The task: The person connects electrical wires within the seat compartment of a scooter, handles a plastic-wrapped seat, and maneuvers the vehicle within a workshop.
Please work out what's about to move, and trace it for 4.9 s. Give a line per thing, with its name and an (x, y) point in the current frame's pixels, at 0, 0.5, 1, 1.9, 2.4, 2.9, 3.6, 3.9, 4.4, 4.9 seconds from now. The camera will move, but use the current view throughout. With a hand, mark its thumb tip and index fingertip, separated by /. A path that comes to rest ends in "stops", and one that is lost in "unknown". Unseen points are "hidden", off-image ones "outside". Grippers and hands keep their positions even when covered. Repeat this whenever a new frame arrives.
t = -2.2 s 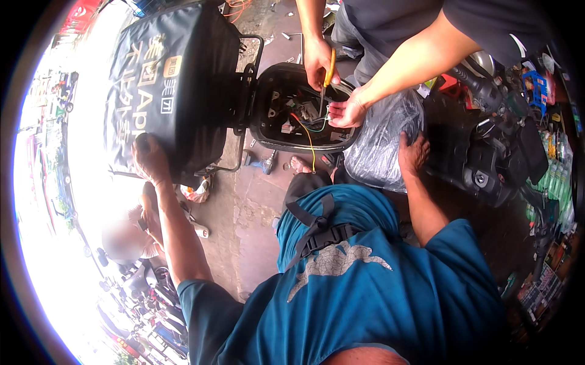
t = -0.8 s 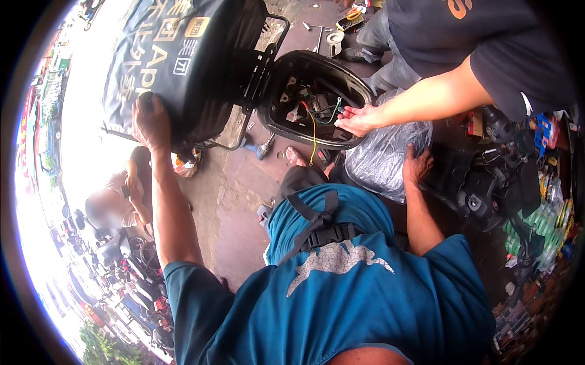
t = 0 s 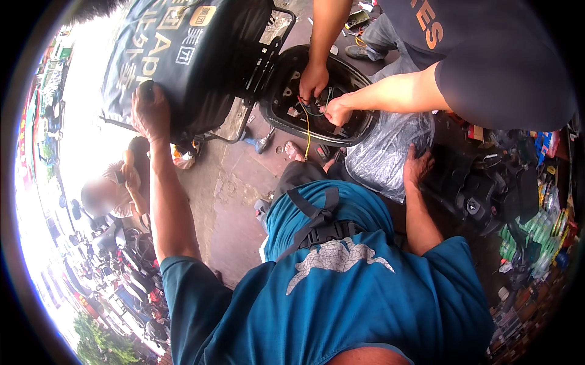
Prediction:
yellow wire with red end: (308, 128) (308, 128) (308, 128) (308, 128) (308, 128) (313, 122) (320, 111) (320, 109) (323, 111) (314, 118)
left hand: (155, 84)/(151, 81) (156, 84)/(152, 82) (158, 87)/(153, 92) (156, 83)/(152, 81) (154, 85)/(151, 82) (157, 88)/(153, 85) (317, 144)/(322, 133) (318, 142)/(320, 137) (327, 133)/(325, 131) (326, 139)/(326, 136)
right hand: (411, 144)/(429, 149) (412, 144)/(429, 148) (411, 144)/(428, 147) (411, 144)/(428, 148) (384, 147)/(398, 137) (312, 151)/(311, 155) (326, 153)/(326, 145) (330, 146)/(330, 141) (342, 125)/(337, 124) (345, 120)/(339, 122)

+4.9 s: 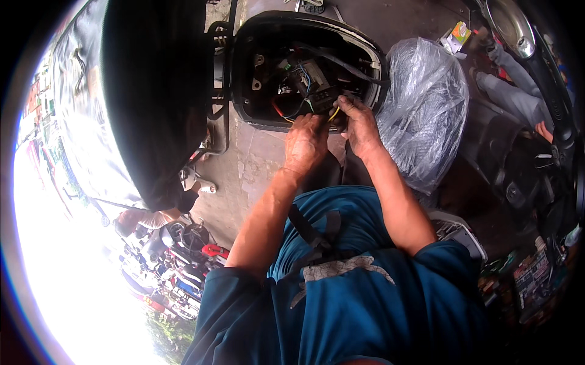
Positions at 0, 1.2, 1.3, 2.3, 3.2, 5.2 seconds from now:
plastic-wrapped scooter seat: (422, 111) (417, 113) (416, 113) (459, 98) (427, 66) (443, 116)
left hand: (323, 127)/(323, 122) (324, 136)/(323, 129) (323, 138)/(322, 131) (319, 142)/(319, 135) (376, 82)/(382, 101) (351, 143)/(356, 136)
right hand: (342, 98)/(336, 100) (409, 179)/(423, 189) (406, 179)/(419, 190) (494, 142)/(483, 142) (466, 108)/(469, 121) (458, 179)/(449, 170)

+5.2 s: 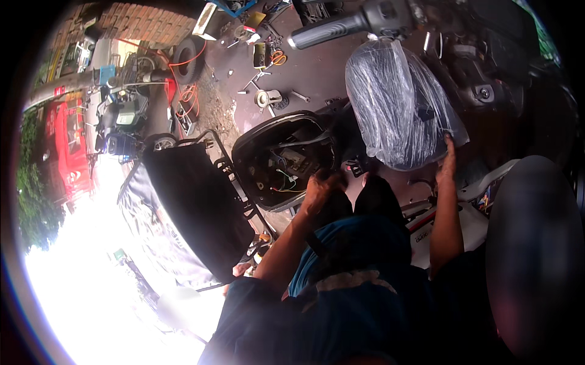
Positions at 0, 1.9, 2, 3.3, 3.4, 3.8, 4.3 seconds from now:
left hand: (339, 183)/(340, 176) (317, 247)/(316, 246) (317, 243)/(313, 240) (294, 258)/(296, 256) (301, 260)/(302, 258) (317, 267)/(320, 265) (310, 263)/(314, 260)
right hand: (448, 137)/(444, 137) (337, 172)/(334, 162) (329, 174)/(325, 164) (177, 232)/(164, 219) (177, 232)/(164, 220) (175, 236)/(163, 223) (174, 237)/(162, 225)

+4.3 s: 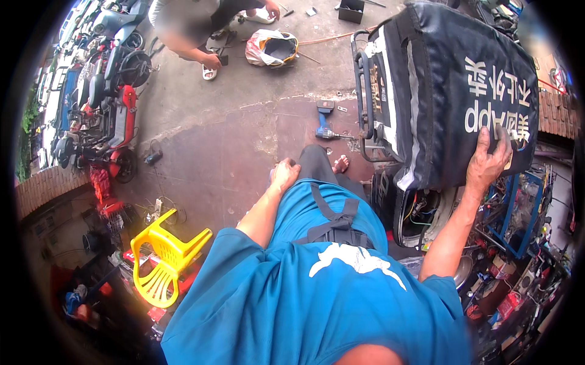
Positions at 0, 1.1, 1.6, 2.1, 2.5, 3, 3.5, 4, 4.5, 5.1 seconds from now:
left hand: (299, 166)/(294, 162) (230, 114)/(229, 114) (211, 69)/(200, 67) (247, 117)/(247, 110) (225, 131)/(225, 130) (237, 88)/(241, 91) (234, 81)/(238, 82) (227, 75)/(232, 78) (211, 46)/(228, 43) (228, 72)/(234, 75)
right hand: (485, 127)/(500, 125) (512, 122)/(521, 134) (519, 136)/(538, 160) (517, 135)/(523, 153) (512, 138)/(522, 162) (508, 139)/(513, 154) (510, 145)/(513, 159) (510, 143)/(514, 157) (508, 143)/(512, 155) (511, 148)/(516, 161)

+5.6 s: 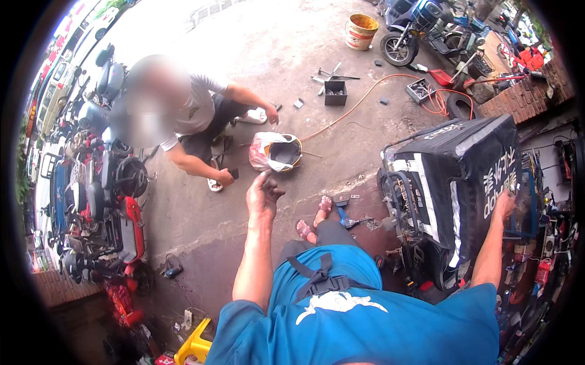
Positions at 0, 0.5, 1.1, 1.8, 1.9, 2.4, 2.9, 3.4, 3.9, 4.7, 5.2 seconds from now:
left hand: (265, 173)/(271, 171) (265, 240)/(266, 241) (286, 221)/(283, 220) (283, 190)/(281, 190) (280, 191)/(277, 191) (265, 185)/(262, 186) (261, 187)/(258, 187) (269, 178)/(266, 174) (313, 135)/(308, 136) (320, 87)/(317, 89) (351, 85)/(348, 87)
right hand: (507, 188)/(510, 193) (507, 191)/(511, 195) (507, 195)/(510, 199) (507, 204)/(509, 208) (506, 205)/(509, 208) (508, 207)/(510, 211) (511, 208)/(514, 213) (510, 210)/(512, 215) (506, 212)/(507, 217) (502, 245)/(504, 255) (494, 257)/(490, 274)

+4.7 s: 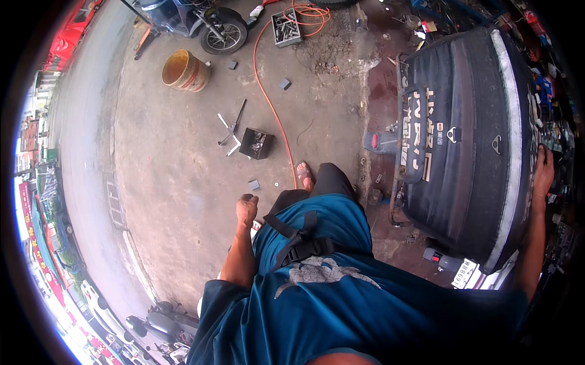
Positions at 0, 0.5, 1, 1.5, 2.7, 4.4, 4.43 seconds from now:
left hand: (257, 200)/(256, 200) (263, 157)/(263, 156) (270, 94)/(268, 96) (279, 60)/(277, 62) (359, 6)/(362, 6) (469, 34)/(467, 36) (473, 38)/(471, 39)
right hand: (542, 143)/(546, 141) (542, 164)/(545, 171) (539, 180)/(541, 186) (554, 156)/(556, 169) (521, 121)/(521, 133) (531, 125)/(509, 139) (530, 125)/(506, 135)

